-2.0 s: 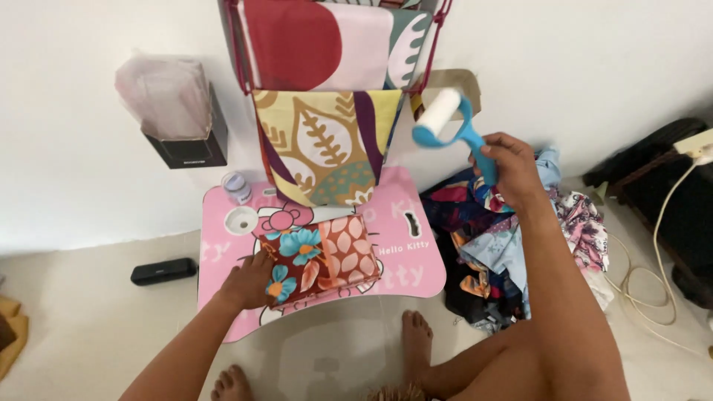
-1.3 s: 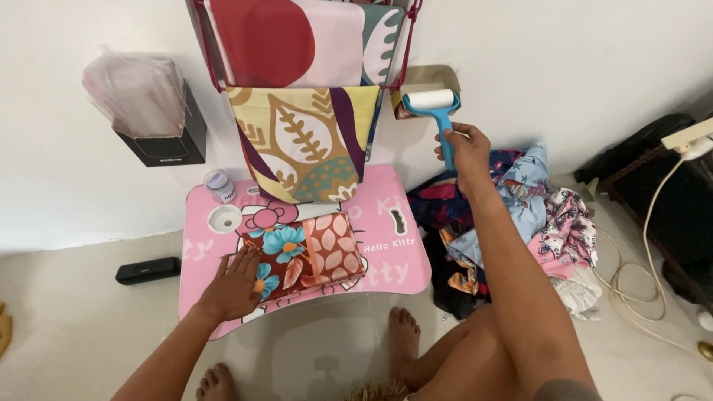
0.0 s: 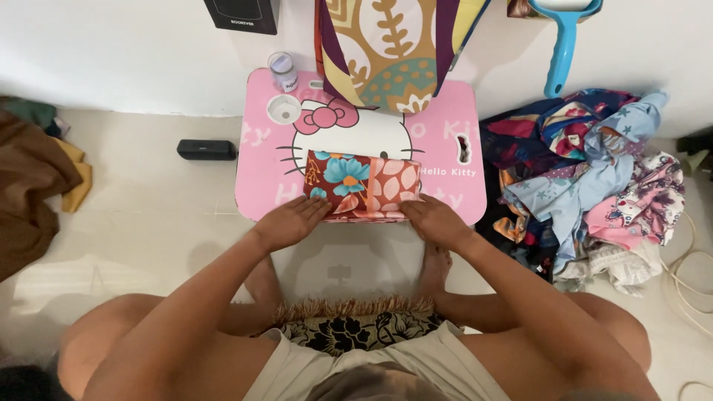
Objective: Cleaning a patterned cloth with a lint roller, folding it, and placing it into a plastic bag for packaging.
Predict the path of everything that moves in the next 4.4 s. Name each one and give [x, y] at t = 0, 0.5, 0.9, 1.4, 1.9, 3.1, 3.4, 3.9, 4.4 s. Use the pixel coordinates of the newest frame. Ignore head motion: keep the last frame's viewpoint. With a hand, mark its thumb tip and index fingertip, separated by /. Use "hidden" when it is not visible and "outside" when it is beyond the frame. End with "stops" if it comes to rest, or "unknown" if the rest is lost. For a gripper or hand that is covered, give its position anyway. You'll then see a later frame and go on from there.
blue lint roller: [566, 25] [566, 25] [566, 25] [566, 25] [566, 25] [488, 71] [350, 158] [399, 171] [344, 151]
maroon floral cloth: [362, 187] [379, 193] [362, 160] [358, 159] [362, 161] [362, 161] [354, 161] [355, 155] [360, 167]
left hand: [310, 220]/[328, 203] [310, 172]/[324, 146] [323, 153]/[324, 130] [332, 166]/[322, 139] [307, 166]/[300, 142] [290, 189]/[285, 182] [296, 200]/[307, 185] [301, 200]/[310, 187] [311, 182]/[318, 167]
right hand: [410, 216]/[401, 204] [443, 173]/[436, 156] [411, 143]/[420, 126] [382, 161]/[390, 136] [478, 147]/[477, 132] [512, 103]/[527, 87] [373, 164]/[369, 147] [424, 178]/[420, 165] [365, 156]/[364, 143]

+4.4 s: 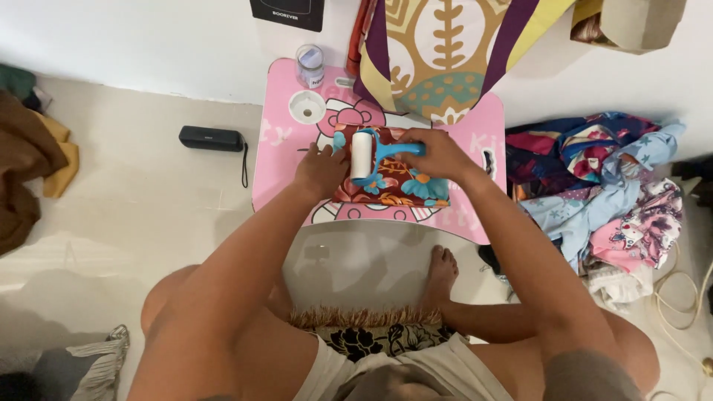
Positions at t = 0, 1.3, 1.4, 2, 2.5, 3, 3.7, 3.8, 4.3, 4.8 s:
blue lint roller: [377, 153] [463, 150] [462, 148] [423, 164] [427, 197] [388, 147] [364, 175] [361, 146] [374, 192] [370, 183]
left hand: [333, 181]/[339, 164] [331, 172]/[336, 143] [335, 175]/[340, 148] [338, 211]/[341, 190] [334, 209]/[334, 191] [331, 210]/[336, 193] [317, 191]/[311, 181] [319, 192]/[312, 183] [318, 186]/[314, 180] [320, 207]/[332, 196]
right hand: [401, 161]/[400, 146] [488, 161]/[489, 153] [483, 165]/[491, 159] [423, 177]/[435, 172] [432, 215]/[439, 210] [392, 160]/[401, 153] [368, 191]/[375, 181] [361, 157]/[370, 148] [387, 214]/[391, 201] [389, 188]/[386, 176]

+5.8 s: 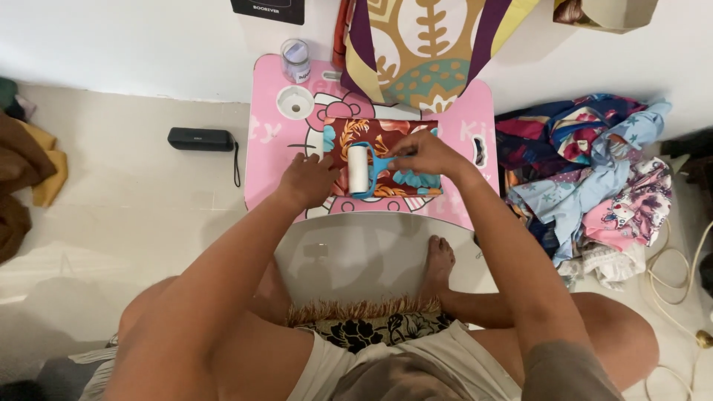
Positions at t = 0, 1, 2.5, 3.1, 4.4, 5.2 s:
blue lint roller: [372, 167] [401, 140] [661, 48] [659, 17] [624, 37] [624, 37]
maroon floral cloth: [383, 156] [385, 165] [398, 175] [391, 177] [401, 175] [410, 189]
left hand: [329, 189]/[332, 175] [324, 174]/[334, 160] [346, 224]/[347, 174] [329, 213]/[342, 196] [375, 232]/[375, 222] [339, 216]/[378, 191]
right hand: [393, 169]/[388, 157] [423, 138]/[418, 129] [630, 117]/[655, 73] [627, 67]/[648, 39] [404, 215]/[388, 184] [424, 220]/[404, 201]

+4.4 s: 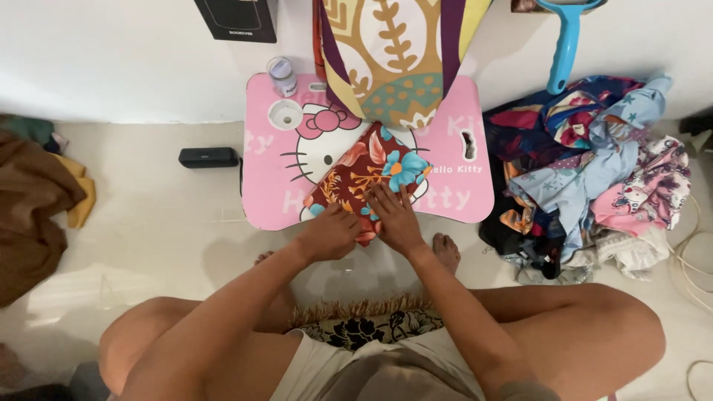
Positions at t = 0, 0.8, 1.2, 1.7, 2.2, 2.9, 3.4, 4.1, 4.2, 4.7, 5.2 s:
maroon floral cloth: [369, 180] [379, 194] [383, 204] [380, 178] [371, 173] [374, 176] [377, 175] [378, 169] [377, 170] [374, 182] [373, 180]
left hand: [353, 238]/[353, 229] [323, 226]/[357, 198] [339, 220]/[360, 196] [350, 148]/[338, 164] [338, 150]/[330, 131] [335, 220]/[352, 189] [338, 201]/[338, 183] [345, 154]/[338, 167] [344, 156]/[336, 170] [343, 170]/[332, 180] [343, 171]/[325, 168]
right hand: [384, 220]/[363, 191] [401, 223]/[379, 206] [422, 206]/[395, 198] [408, 150]/[400, 152] [402, 151]/[412, 133] [412, 216]/[390, 191] [416, 202]/[407, 199] [407, 153]/[410, 163] [407, 155]/[411, 166] [404, 162]/[407, 171] [403, 166]/[413, 163]

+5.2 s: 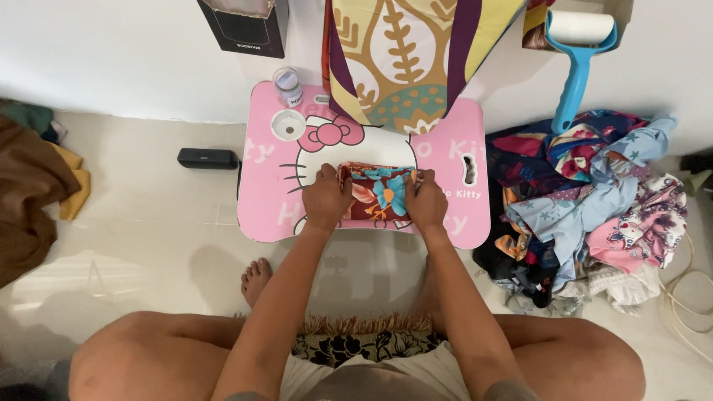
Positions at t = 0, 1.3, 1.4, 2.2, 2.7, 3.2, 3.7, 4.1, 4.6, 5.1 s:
blue lint roller: [579, 55] [579, 55] [579, 55] [579, 55] [569, 53] [504, 147] [370, 195] [364, 196] [341, 183] [381, 192]
left hand: [349, 182]/[331, 178] [375, 194]/[359, 164] [375, 195]/[358, 165] [370, 196]/[359, 159] [389, 282]/[386, 237] [381, 267]/[386, 229] [382, 270]/[383, 239] [379, 267]/[392, 227] [380, 266]/[387, 226] [351, 221]/[361, 201]
right hand: [409, 181]/[419, 179] [384, 197]/[396, 170] [384, 197]/[397, 170] [541, 169]/[559, 161] [554, 91]/[585, 66] [499, 186]/[519, 156] [376, 218]/[381, 198] [387, 215]/[383, 194] [366, 198]/[357, 177] [408, 195]/[394, 183]

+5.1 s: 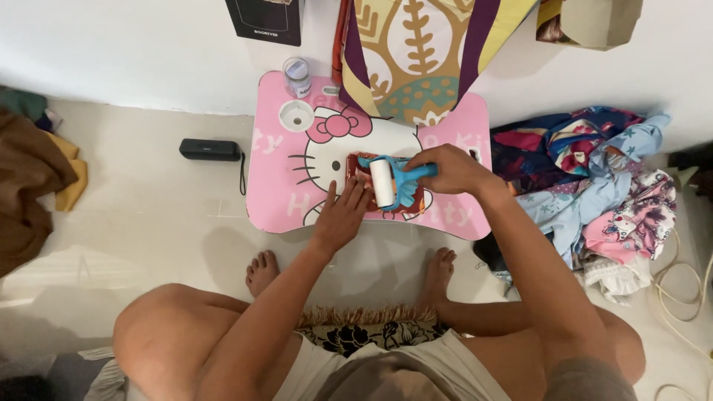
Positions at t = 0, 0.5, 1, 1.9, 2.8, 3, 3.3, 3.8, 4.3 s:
blue lint roller: [397, 179] [437, 174] [383, 201] [365, 195] [389, 182] [398, 179] [433, 178] [423, 187] [415, 185]
left hand: [359, 210]/[368, 190] [362, 210]/[363, 191] [376, 240]/[383, 214] [381, 249]/[392, 222] [362, 205]/[363, 181] [358, 202]/[355, 180] [359, 202]/[354, 179] [358, 201]/[354, 179] [391, 244]/[394, 214]
right hand: [421, 182]/[406, 171] [464, 183]/[453, 169] [386, 223]/[387, 203] [385, 212]/[377, 195] [405, 188]/[405, 177] [415, 185]/[414, 175] [450, 185]/[449, 175] [442, 194]/[442, 185] [421, 200]/[423, 183]

